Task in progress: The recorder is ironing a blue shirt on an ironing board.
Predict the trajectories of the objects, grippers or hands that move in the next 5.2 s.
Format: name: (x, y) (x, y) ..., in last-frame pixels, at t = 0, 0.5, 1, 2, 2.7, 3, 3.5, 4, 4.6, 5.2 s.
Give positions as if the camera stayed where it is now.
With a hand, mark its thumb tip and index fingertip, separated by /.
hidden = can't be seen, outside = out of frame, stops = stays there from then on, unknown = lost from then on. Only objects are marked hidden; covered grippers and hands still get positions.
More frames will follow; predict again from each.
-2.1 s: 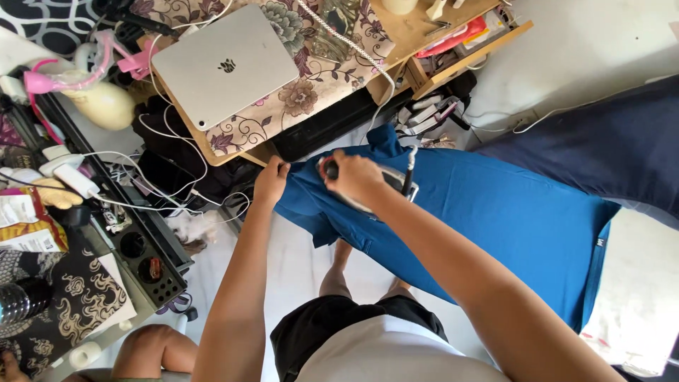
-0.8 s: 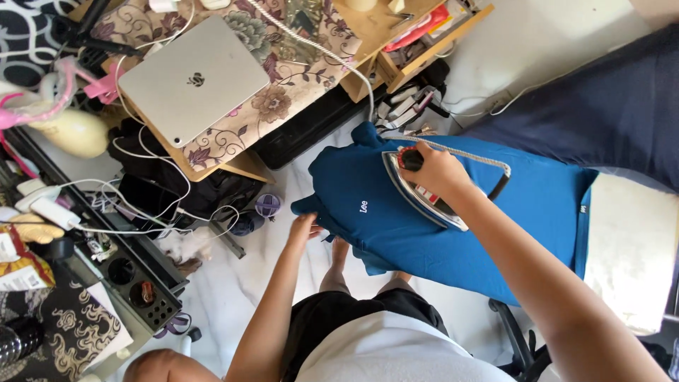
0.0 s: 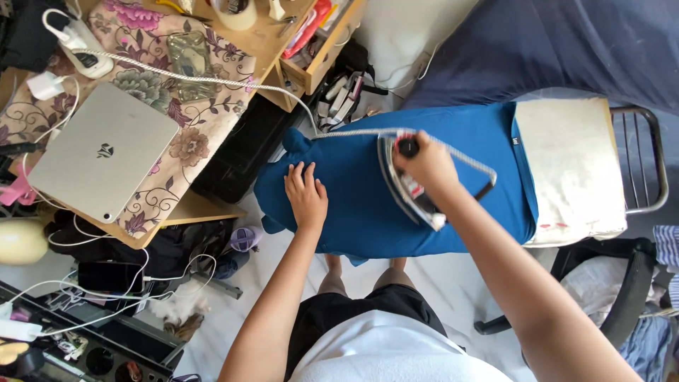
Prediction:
clothes iron: (414, 178) (390, 197) (389, 207) (398, 215) (426, 237) (479, 195) (491, 210) (508, 200) (648, 195) (654, 170)
blue shirt: (387, 191) (387, 191) (387, 191) (387, 191) (387, 191) (387, 191) (387, 191) (387, 191) (387, 191) (400, 211)
left hand: (317, 179)/(313, 164) (315, 181)/(310, 165) (316, 178)/(310, 161) (332, 177)/(326, 154) (371, 173)/(361, 145) (394, 176)/(390, 147) (393, 174)/(393, 146) (391, 176)/(391, 148) (378, 183)/(376, 161) (289, 227)/(269, 219)
right hand: (392, 154)/(413, 143) (363, 175)/(385, 164) (362, 189)/(386, 176) (379, 191)/(401, 187) (421, 218)/(442, 208) (480, 161)/(498, 157) (495, 180)/(513, 176) (512, 166)/(532, 162) (661, 159)/outside (596, 193)/(635, 176)

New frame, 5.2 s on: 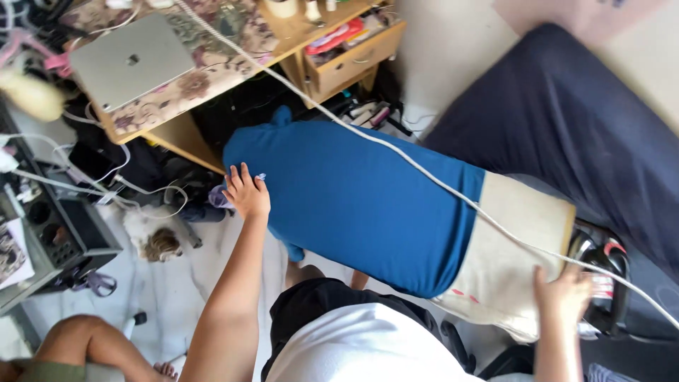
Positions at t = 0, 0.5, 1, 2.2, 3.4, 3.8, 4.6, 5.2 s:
blue shirt: (355, 205) (366, 207) (375, 199) (396, 195) (393, 190) (381, 187) (376, 201) (372, 189)
left hand: (257, 175)/(244, 161) (243, 181)/(240, 190) (263, 200)/(263, 205) (269, 134)/(262, 134) (327, 106)/(320, 99) (328, 102)/(322, 95) (394, 199)/(407, 182) (471, 281)/(464, 273)
right hand: (537, 266)/(579, 265) (464, 224)/(464, 229) (505, 233)/(508, 240) (527, 181)/(539, 174) (532, 191)/(534, 197) (463, 241)/(462, 251) (488, 269)/(484, 275) (440, 303)/(438, 295)

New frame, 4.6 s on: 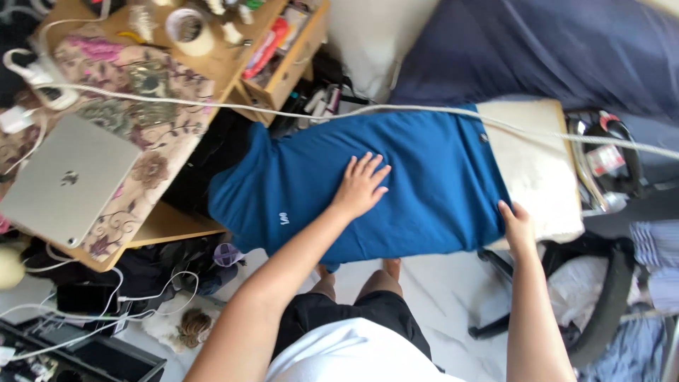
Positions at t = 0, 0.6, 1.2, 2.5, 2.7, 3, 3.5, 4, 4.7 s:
blue shirt: (366, 196) (363, 191) (383, 199) (377, 202) (370, 204) (376, 206) (361, 205) (383, 199) (398, 196)
left hand: (385, 190)/(388, 168) (492, 221)/(482, 218) (517, 206)/(505, 207) (327, 221)/(316, 198) (257, 206)/(235, 191) (229, 191)/(223, 192) (306, 186)/(301, 169) (487, 192)/(493, 167) (519, 212)/(524, 204)
right hand: (499, 202)/(499, 208) (476, 256)/(470, 249) (499, 257)/(489, 268) (488, 186)/(501, 165) (491, 178)/(498, 180) (516, 181)/(518, 184) (468, 199)/(471, 180) (500, 189)/(511, 167) (528, 232)/(522, 236)

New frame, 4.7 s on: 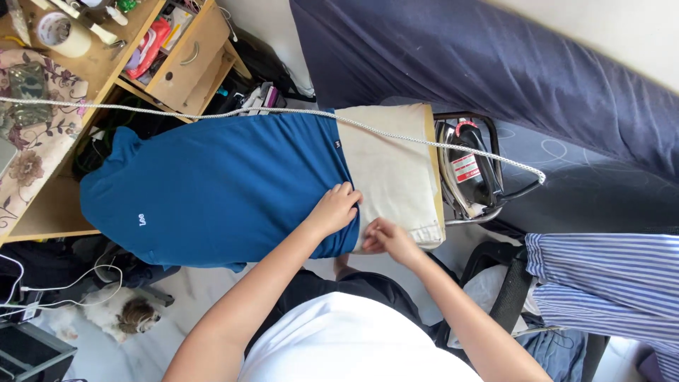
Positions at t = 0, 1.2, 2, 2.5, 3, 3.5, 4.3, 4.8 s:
clothes iron: (467, 170) (484, 156) (232, 236) (227, 223) (206, 229) (242, 233) (274, 181) (236, 204)
blue shirt: (228, 191) (216, 206) (222, 196) (200, 185) (163, 203) stops
left hand: (355, 210)/(359, 202) (361, 245)/(365, 243) (364, 252)/(373, 242) (345, 223)/(345, 211) (228, 290)/(239, 298) (129, 232)/(123, 223) (201, 207)/(182, 188) (180, 220)/(154, 210)
right hand: (374, 230)/(370, 235) (480, 131)/(496, 134) (198, 257)/(215, 240) (192, 236)/(206, 221) (169, 247)/(190, 229) (209, 253)/(237, 236) (239, 172)/(265, 173) (200, 205)/(226, 200)

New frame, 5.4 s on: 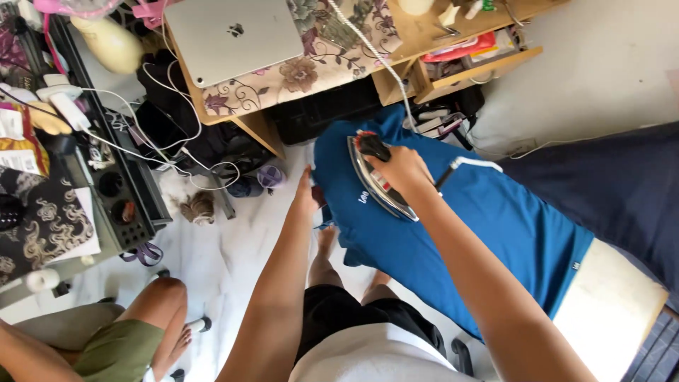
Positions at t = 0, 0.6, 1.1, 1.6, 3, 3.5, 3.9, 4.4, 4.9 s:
clothes iron: (384, 175) (342, 148) (354, 163) (342, 175) (354, 183) (397, 198) (457, 219) (385, 196) (416, 212)
blue shirt: (446, 223) (423, 201) (418, 199) (413, 196) (420, 191) (436, 196) (446, 216) (444, 216) (448, 220)
left hand: (306, 163)/(320, 166) (292, 161)/(294, 162) (289, 162)/(290, 165) (274, 154)/(283, 158) (273, 159)/(283, 166) (338, 210)/(339, 215) (341, 201)/(343, 205) (323, 201)/(332, 200) (317, 196)/(331, 197)
right hand: (367, 158)/(382, 157) (321, 132)/(342, 136) (339, 152)/(356, 146) (323, 166)/(347, 167) (338, 177)/(362, 177) (384, 206)/(404, 202) (458, 214)/(470, 218) (362, 190)/(390, 195) (400, 205)/(423, 213)

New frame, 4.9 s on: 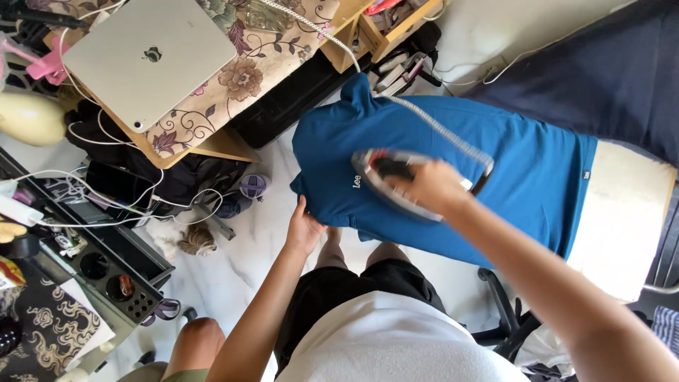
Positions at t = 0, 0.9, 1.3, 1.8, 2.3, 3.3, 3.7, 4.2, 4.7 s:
clothes iron: (405, 184) (418, 151) (462, 208) (423, 178) (445, 225) outside (675, 294) (669, 275) (669, 275)
blue shirt: (440, 178) (430, 187) (430, 187) (430, 187) (430, 187) (430, 187) (430, 187) (431, 188) (425, 190)
left hand: (300, 196)/(315, 190) (318, 151)/(320, 142) (399, 186)/(399, 157) (338, 130)/(347, 118) (404, 169)/(408, 146) (447, 199)/(457, 175) (401, 192)/(404, 171) (300, 164)/(295, 175) (316, 185)/(317, 185)
right hand: (387, 182)/(412, 181) (409, 129)/(426, 142) (469, 187)/(478, 204) (419, 163)/(425, 177) (453, 214)/(455, 229) outside outside (542, 270)/(553, 275) (507, 285)/(505, 287)

